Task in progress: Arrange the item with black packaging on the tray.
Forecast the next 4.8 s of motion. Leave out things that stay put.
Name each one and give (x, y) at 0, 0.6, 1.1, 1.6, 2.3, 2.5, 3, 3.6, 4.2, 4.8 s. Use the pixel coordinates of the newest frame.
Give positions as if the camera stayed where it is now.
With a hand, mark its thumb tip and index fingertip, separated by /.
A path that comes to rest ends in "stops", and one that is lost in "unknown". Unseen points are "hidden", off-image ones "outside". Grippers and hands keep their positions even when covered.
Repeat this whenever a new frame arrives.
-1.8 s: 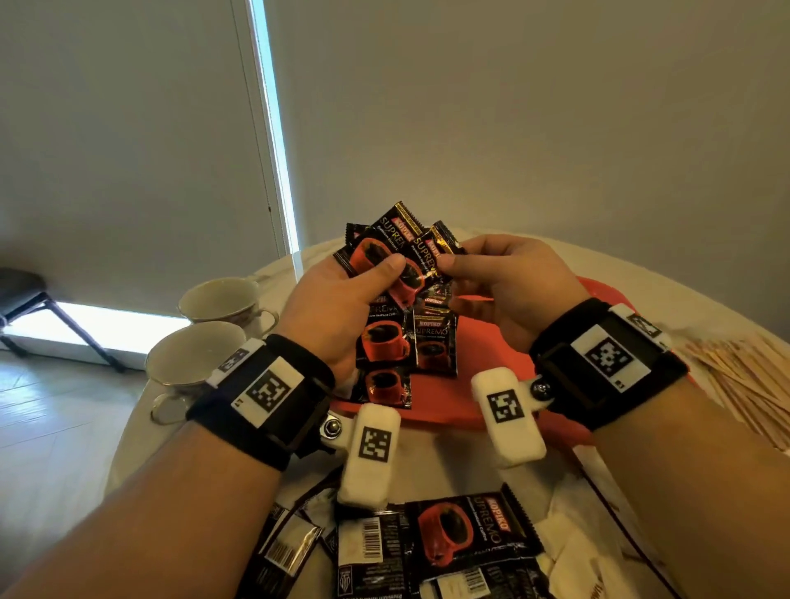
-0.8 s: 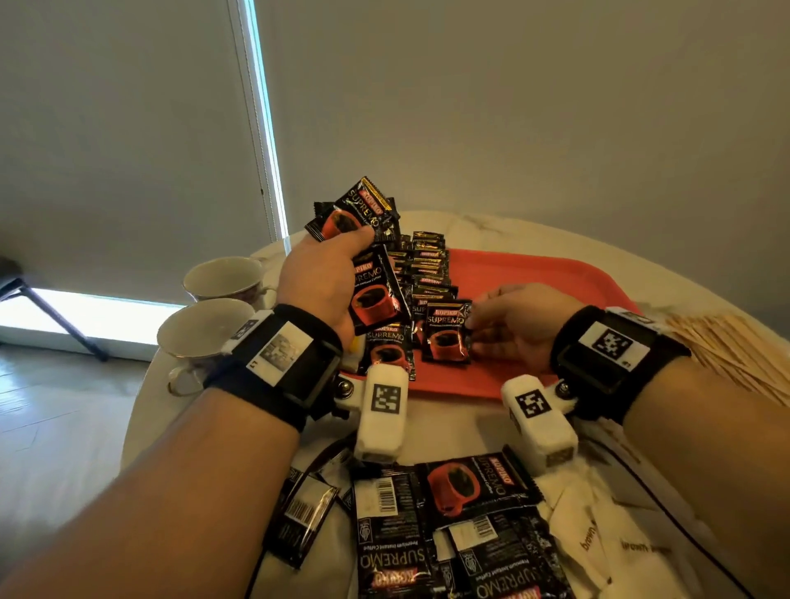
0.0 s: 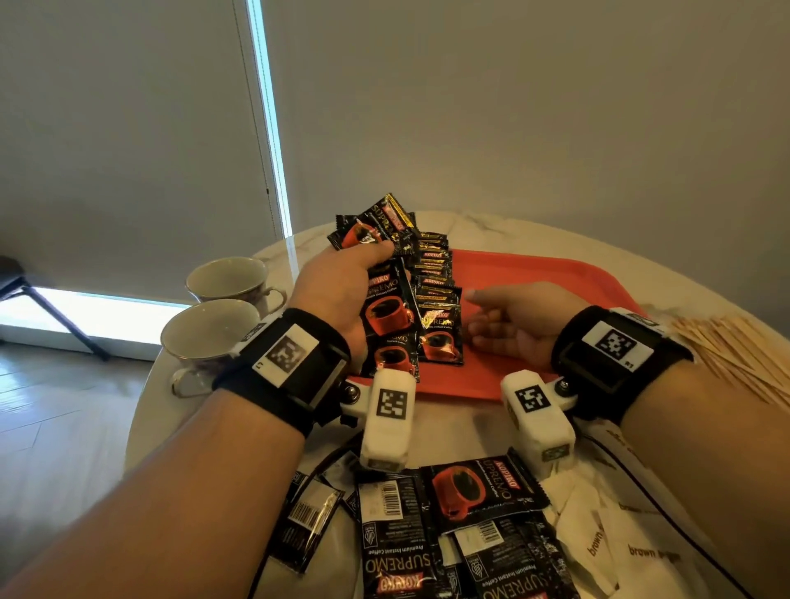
black coffee sachet: (378, 225) (441, 242) (450, 248) (442, 226) (444, 351) stops
black coffee sachet: hidden hidden hidden hidden (367, 232) (370, 233) (415, 237) (422, 227) (452, 246) (450, 311)
black coffee sachet: (389, 304) (392, 318) (387, 325) (382, 322) (371, 305) (371, 305) (377, 325) (367, 316) (386, 339) (368, 313)
left hand: (394, 253)/(390, 247) (415, 256)/(411, 251) (422, 254)/(420, 245) (411, 238)/(406, 238) (372, 234)/(373, 234) (373, 235)/(376, 237) (409, 255)/(408, 246) (379, 202)/(414, 246) (451, 273)/(455, 262) (391, 220)/(396, 235)
right hand: (459, 296)/(471, 305) (450, 263)/(450, 255) (463, 226)/(463, 247) (460, 242)/(460, 236) (458, 335)/(461, 333) (457, 335)/(461, 334) (450, 253)/(444, 259) (452, 236)/(451, 224) (464, 223)/(473, 228) (465, 303)/(474, 299)

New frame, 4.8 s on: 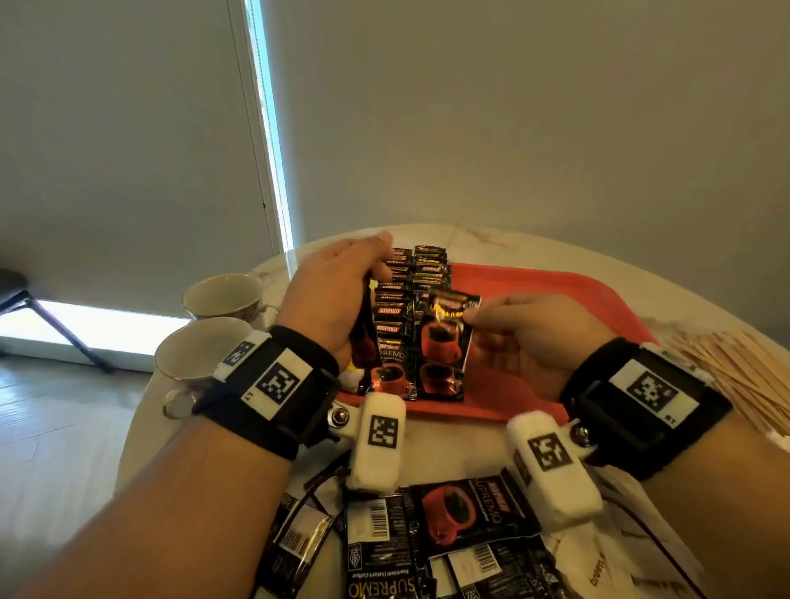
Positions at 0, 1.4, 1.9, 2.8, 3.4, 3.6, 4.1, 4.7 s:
black coffee sachet: (447, 329) (436, 370) stops
black coffee sachet: (364, 331) (358, 326) (347, 320) (406, 259) (416, 260) (465, 249) (470, 266) (461, 267)
left hand: (387, 237)/(392, 252) (372, 251)/(374, 258) (346, 268)/(360, 264) (385, 267)/(385, 247) (397, 274)/(392, 224) (392, 260)/(385, 228) (374, 259)/(368, 234) (369, 259)/(364, 233)
right hand: (463, 320)/(472, 316) (464, 272)/(456, 293) (478, 245)/(470, 267) (421, 292)/(416, 272) (436, 271)/(435, 268) (488, 259)/(490, 249) (482, 273)/(487, 277) (482, 273)/(481, 276)

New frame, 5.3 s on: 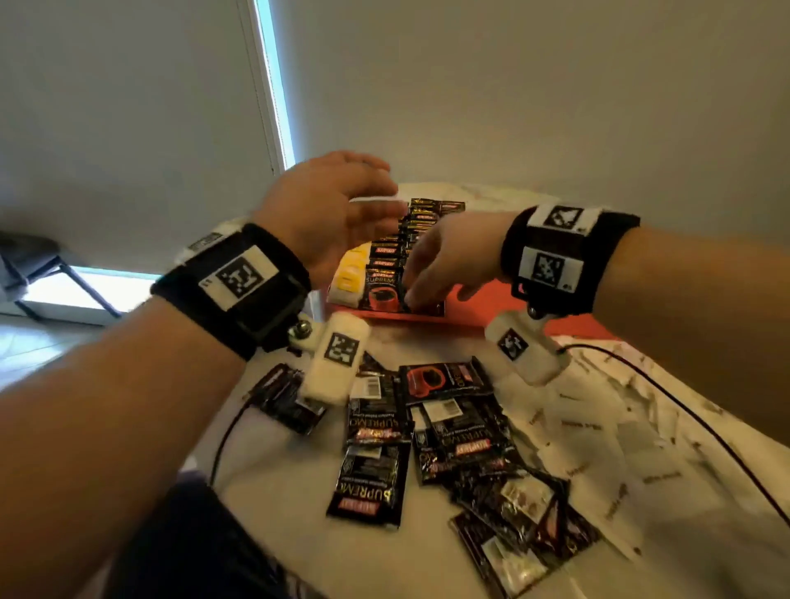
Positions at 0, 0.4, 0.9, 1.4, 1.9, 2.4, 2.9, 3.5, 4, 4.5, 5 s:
bunch of black coffee sachets: (422, 422) (422, 422) (379, 385) (367, 376) (359, 370) (353, 368) (355, 336) (398, 209) (405, 189) (409, 181) (393, 171)
left hand: (383, 183)/(387, 172) (332, 469)/(331, 356) (353, 438)/(352, 342) (356, 384)/(343, 362) (336, 365)/(341, 348) (341, 365)/(338, 352) (366, 287)/(372, 314) (366, 182)/(382, 238) (426, 179)/(409, 180) (416, 177)/(414, 170) (408, 173)/(412, 165)
right hand: (401, 300)/(404, 288) (483, 499)/(398, 383) (419, 442)/(377, 369) (388, 399)/(381, 352) (373, 459)/(364, 355) (375, 423)/(356, 336) (358, 394)/(352, 319) (392, 229)/(395, 180) (399, 209)/(413, 160) (428, 191)/(423, 169) (416, 179)/(413, 181)

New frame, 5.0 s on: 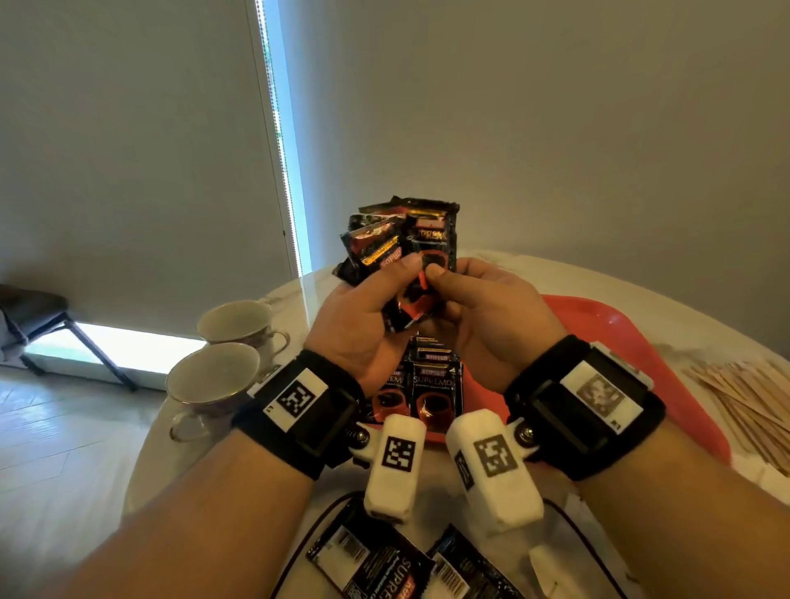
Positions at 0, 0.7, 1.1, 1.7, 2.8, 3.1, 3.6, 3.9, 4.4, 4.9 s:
bunch of black coffee sachets: (402, 253) (387, 260) (382, 259) (359, 260) (371, 271) (373, 270) (370, 263) (352, 263) stops
black coffee sachet: hidden (447, 290) (445, 285) (501, 281) (470, 297) (470, 297) (470, 297) (470, 297) (470, 297) hidden
black coffee sachet: hidden (394, 287) (393, 288) (373, 285) (384, 300) (397, 301) (417, 284) (403, 278) (503, 271) (473, 305)
left hand: (419, 267)/(424, 253) (425, 295)/(421, 269) (421, 293)/(414, 272) (389, 264)/(391, 268) (399, 281)/(401, 282) (416, 289)/(405, 278) (413, 299)/(402, 272) (402, 286)/(393, 267) (374, 257)/(380, 268) (377, 257)/(379, 267)
right hand: (429, 272)/(425, 273) (456, 251)/(449, 265) (467, 245)/(471, 266) (513, 302)/(507, 297) (490, 280)/(494, 285) (416, 272)/(426, 292) (434, 259)/(421, 265) (423, 258)/(413, 274) (508, 290)/(506, 287) (490, 314)/(494, 313)

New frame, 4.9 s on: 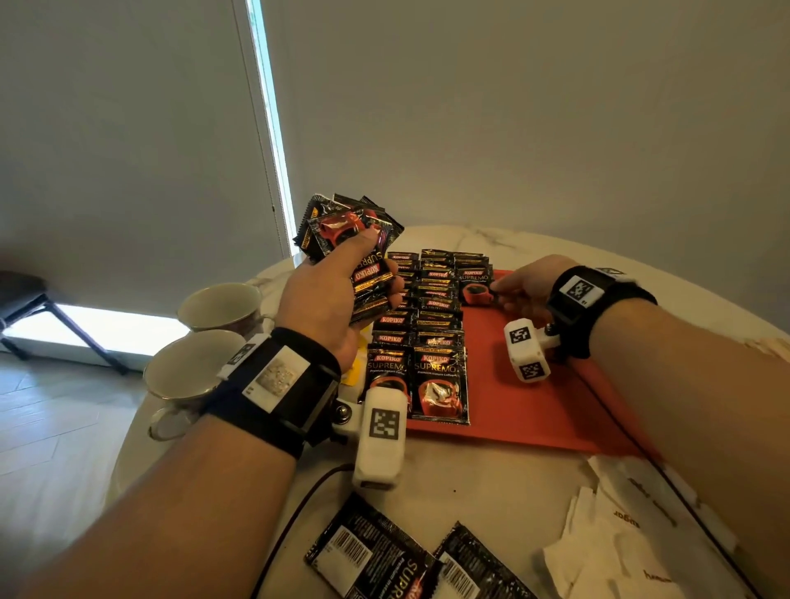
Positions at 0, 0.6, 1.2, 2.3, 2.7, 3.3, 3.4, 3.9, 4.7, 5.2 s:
bunch of black coffee sachets: (352, 245) (388, 250) (382, 253) (360, 243) (351, 243) (351, 245) (351, 244) (347, 245) (402, 278) (351, 250)
black coffee sachet: hidden hidden (401, 267) (427, 268) (418, 264) (499, 270) (496, 285) (477, 294) (482, 303) (482, 303)
black coffee sachet: hidden hidden hidden (382, 208) (365, 206) (361, 210) (361, 209) (357, 210) (450, 265) (431, 270)
left hand: (375, 235)/(377, 246) (416, 280)/(411, 264) (385, 238)/(388, 243) (403, 267)/(389, 250) (396, 263)/(383, 250) (388, 259)/(380, 258) (388, 259)/(380, 257) (384, 259)/(375, 256) (434, 321)/(430, 301) (388, 266)/(384, 259)
right hand: (493, 295)/(498, 294) (450, 218)/(448, 227) (434, 260)/(426, 225) (413, 257)/(413, 245) (432, 207)/(428, 239) (515, 285)/(510, 277) (513, 295)/(513, 291) (494, 297)/(500, 300) (445, 253)/(449, 254) (446, 282)/(440, 243)

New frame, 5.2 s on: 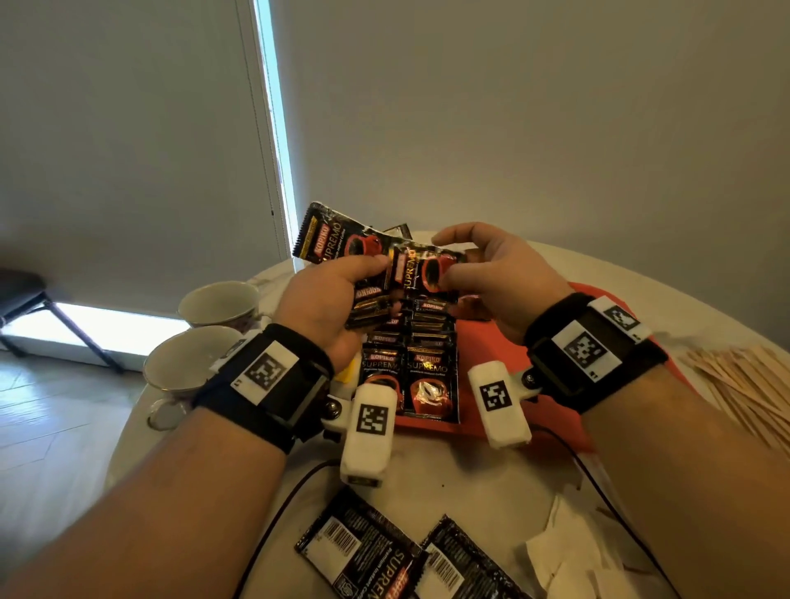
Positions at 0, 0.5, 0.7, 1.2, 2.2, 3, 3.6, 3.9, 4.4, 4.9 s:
bunch of black coffee sachets: (348, 251) (366, 261) (370, 257) (368, 260) (357, 256) (354, 254) (377, 270) (355, 262) (350, 250) (366, 251)
black coffee sachet: (423, 269) (428, 262) (426, 271) (428, 281) (496, 273) (470, 317) stops
black coffee sachet: hidden hidden hidden hidden (394, 247) (392, 246) (430, 273) (409, 252) (400, 278) (430, 276)
left hand: (384, 267)/(379, 261) (392, 309)/(388, 271) (393, 298)/(394, 267) (410, 303)/(398, 270) (395, 279)/(378, 265) (392, 278)/(379, 264) (409, 307)/(413, 286) (388, 265)/(391, 262) (394, 261)/(390, 258) (418, 279)/(411, 265)
right hand: (439, 283)/(434, 246) (414, 278)/(413, 265) (409, 283)/(410, 273) (431, 255)/(427, 260) (506, 280)/(508, 275) (487, 307)/(491, 312) (438, 271)/(442, 273) (424, 261)/(444, 251) (411, 283)/(401, 259) (440, 240)/(436, 251)

